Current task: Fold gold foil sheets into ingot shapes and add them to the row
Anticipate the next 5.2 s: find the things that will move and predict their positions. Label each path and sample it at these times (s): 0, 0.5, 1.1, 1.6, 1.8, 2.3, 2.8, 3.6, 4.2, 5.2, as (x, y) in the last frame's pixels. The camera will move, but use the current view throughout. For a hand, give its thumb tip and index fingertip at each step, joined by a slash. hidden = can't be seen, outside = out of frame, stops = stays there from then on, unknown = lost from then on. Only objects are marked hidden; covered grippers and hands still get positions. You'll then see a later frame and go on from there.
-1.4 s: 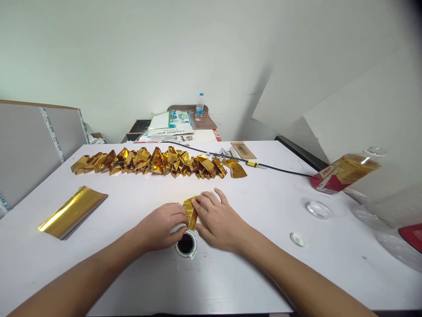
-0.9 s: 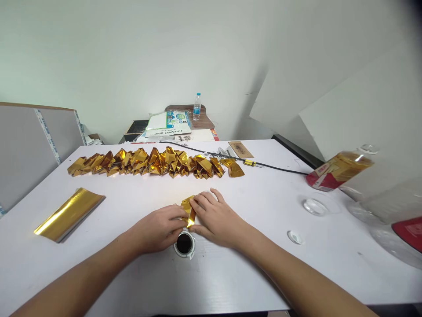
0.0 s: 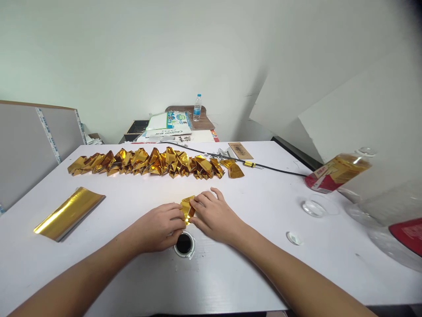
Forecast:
folded gold foil ingot: (187, 210) (181, 210) (181, 209) (182, 208) (182, 209) (182, 208) (182, 208) (182, 207) (179, 205) (187, 206)
left hand: (180, 229)/(184, 233) (169, 218)/(171, 222) (173, 217)/(172, 221) (171, 214)/(169, 219) (170, 213)/(169, 219) (170, 213)/(174, 217) (168, 213)/(173, 217) (171, 206)/(173, 211) (168, 204)/(167, 210) (180, 207)/(188, 209)
right hand: (189, 218)/(190, 208) (195, 211)/(187, 213) (194, 212)/(190, 213) (193, 217)/(190, 215) (193, 216)/(190, 216) (195, 214)/(187, 216) (194, 213)/(189, 215) (194, 204)/(196, 210) (193, 215)/(178, 214) (204, 221)/(195, 221)

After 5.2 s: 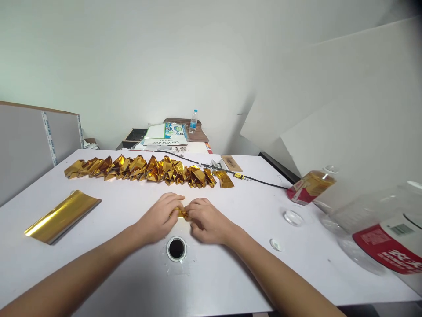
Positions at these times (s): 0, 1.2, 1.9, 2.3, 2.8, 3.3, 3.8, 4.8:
folded gold foil ingot: (182, 211) hidden hidden hidden (177, 227) (176, 224) (180, 224) (176, 225)
left hand: (176, 212)/(183, 215) (175, 191)/(181, 190) (178, 186)/(182, 187) unknown
right hand: (197, 226)/(189, 226) (180, 194)/(174, 192) unknown

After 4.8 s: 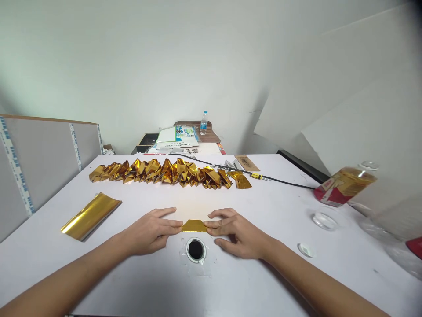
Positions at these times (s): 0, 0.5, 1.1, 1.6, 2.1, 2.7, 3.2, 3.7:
folded gold foil ingot: (194, 226) (195, 223) (196, 225) (196, 225) (191, 223) (205, 179) hidden hidden
gold foil sheet with white back: (92, 216) (92, 216) (92, 216) (92, 216) (92, 216) (72, 225) (94, 224) (194, 221)
left hand: (164, 233)/(182, 234) (172, 237)/(179, 237) (181, 241)/(179, 243) (187, 247)/(186, 237) (126, 197)/(122, 193) (117, 208)/(117, 210) (125, 183)/(117, 190) (185, 185)/(176, 196)
right hand: (218, 242)/(204, 235) (215, 236)/(202, 228) (216, 239)/(206, 237) (214, 244)/(204, 237) (203, 226)/(192, 216) (197, 167)/(204, 154) (222, 174)/(220, 174) (198, 202)/(193, 201)

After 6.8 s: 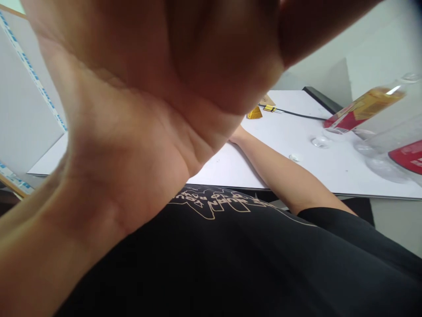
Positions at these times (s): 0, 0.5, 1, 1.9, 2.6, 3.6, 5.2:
gold foil sheet with white back: hidden (212, 133) (202, 124) (205, 123) (205, 118) (201, 125) hidden
right hand: (208, 120)/(214, 119) (207, 120)/(212, 119) (206, 120)/(210, 121) (214, 120)/(214, 118) (214, 121)/(214, 118) (206, 129)/(203, 127) unknown

